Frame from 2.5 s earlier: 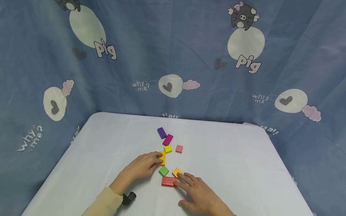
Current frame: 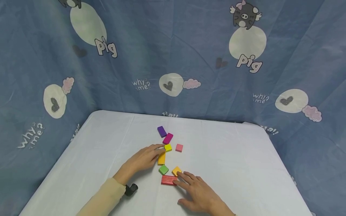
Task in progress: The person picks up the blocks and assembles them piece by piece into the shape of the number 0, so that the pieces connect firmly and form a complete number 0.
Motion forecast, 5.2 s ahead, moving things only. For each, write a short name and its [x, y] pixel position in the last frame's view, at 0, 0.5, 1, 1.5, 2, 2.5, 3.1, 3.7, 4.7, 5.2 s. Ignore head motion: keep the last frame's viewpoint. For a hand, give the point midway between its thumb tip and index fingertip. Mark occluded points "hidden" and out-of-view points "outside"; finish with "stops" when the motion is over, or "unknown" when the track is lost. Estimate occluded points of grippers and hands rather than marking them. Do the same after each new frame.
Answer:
small yellow square block: [168, 148] [168, 147] [166, 144] [159, 143] [153, 143] stops
magenta rectangular block: [168, 139] [168, 139] [168, 136] [168, 137] [168, 137] [168, 137] [168, 137] [168, 137] [167, 137] [176, 137]
left hand: [158, 154] [162, 153] [161, 151] [154, 149] [149, 150] [148, 156] [147, 159] [146, 160] [155, 171] [155, 170]

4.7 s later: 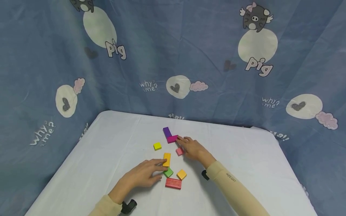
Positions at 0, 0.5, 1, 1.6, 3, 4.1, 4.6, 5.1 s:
magenta rectangular block: [173, 139] [181, 140] [184, 141] [187, 144] [190, 147] [191, 149] [191, 151] [191, 153]
right hand: [175, 144] [180, 145] [183, 147] [184, 148] [187, 151] [188, 153] [189, 155] [188, 158]

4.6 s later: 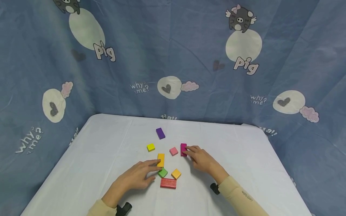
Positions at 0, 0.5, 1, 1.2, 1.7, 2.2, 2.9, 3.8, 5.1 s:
magenta rectangular block: [184, 150] [184, 152] [182, 154] [181, 156] [181, 158] [179, 160] stops
right hand: [182, 154] [181, 157] [180, 159] [179, 160] [178, 163] [176, 165] [176, 166] stops

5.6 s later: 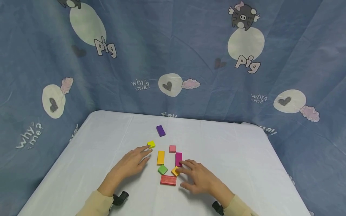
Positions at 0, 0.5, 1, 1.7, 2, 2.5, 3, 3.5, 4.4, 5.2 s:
small yellow square block: [151, 144] [151, 144] [154, 145] [158, 145] [160, 146] [163, 146] stops
left hand: [146, 154] [144, 151] [147, 150] [153, 149] [155, 149] [157, 150] [157, 151] [157, 151] [154, 172] [156, 174]

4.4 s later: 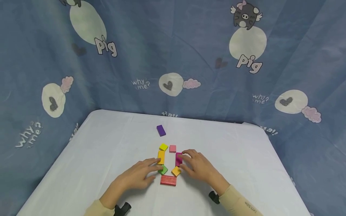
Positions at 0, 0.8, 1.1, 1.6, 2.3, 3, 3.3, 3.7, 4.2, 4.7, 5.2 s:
right hand: [173, 161] [168, 156] [169, 157] [167, 154] [171, 152] [174, 154] [174, 154] [174, 155] [174, 156] [174, 157] [172, 154]

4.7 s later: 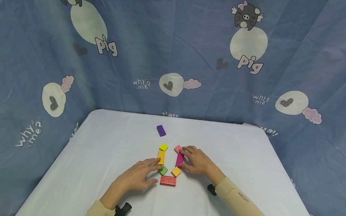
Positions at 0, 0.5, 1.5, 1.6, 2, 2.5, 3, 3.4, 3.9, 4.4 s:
purple rectangular block: [161, 130] [161, 130] [161, 130] [161, 130] [161, 131] [163, 132] [163, 133] [168, 135] [168, 135] [170, 137]
left hand: [156, 174] [154, 173] [147, 148] [147, 143] [155, 136] [159, 136] [161, 138] [161, 139] stops
right hand: [174, 157] [172, 154] [174, 173] [174, 175] [172, 177] unknown

